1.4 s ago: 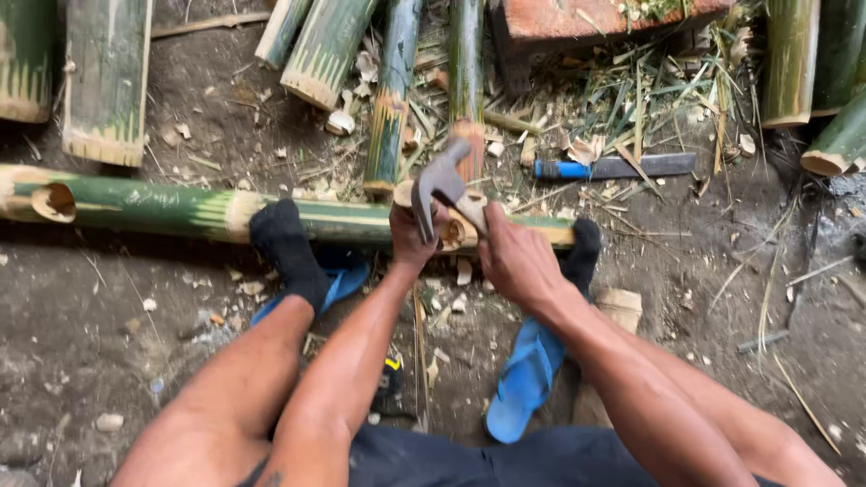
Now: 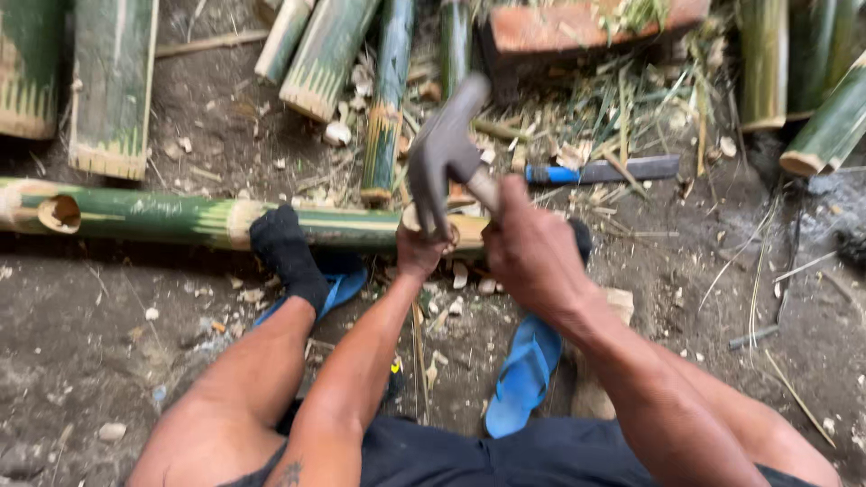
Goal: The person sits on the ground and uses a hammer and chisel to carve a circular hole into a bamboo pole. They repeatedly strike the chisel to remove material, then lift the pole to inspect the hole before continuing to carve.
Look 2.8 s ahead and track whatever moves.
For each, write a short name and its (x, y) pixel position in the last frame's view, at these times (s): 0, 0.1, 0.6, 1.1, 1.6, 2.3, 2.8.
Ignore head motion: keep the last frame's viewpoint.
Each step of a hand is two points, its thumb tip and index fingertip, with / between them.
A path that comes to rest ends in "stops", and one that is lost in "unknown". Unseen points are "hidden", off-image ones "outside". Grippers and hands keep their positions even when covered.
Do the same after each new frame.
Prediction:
claw hammer with wooden handle: (474, 176) (509, 188) (511, 243) (532, 245) (532, 224) (512, 181) (492, 178)
wooden-handled chisel: (417, 226) (426, 238) (469, 206) (438, 186) (437, 198) (440, 209) (440, 217)
left hand: (447, 223)/(438, 212) (454, 228)/(440, 217) (486, 215)/(478, 185) (464, 178)/(439, 151) (459, 186)/(452, 180) (463, 193)/(454, 185) (466, 205)/(458, 194)
right hand: (503, 239)/(507, 215) (506, 239)/(516, 210) (513, 266)/(522, 252) (531, 266)/(530, 257) (535, 248)/(534, 238) (526, 225)/(532, 209) (515, 217)/(520, 200)

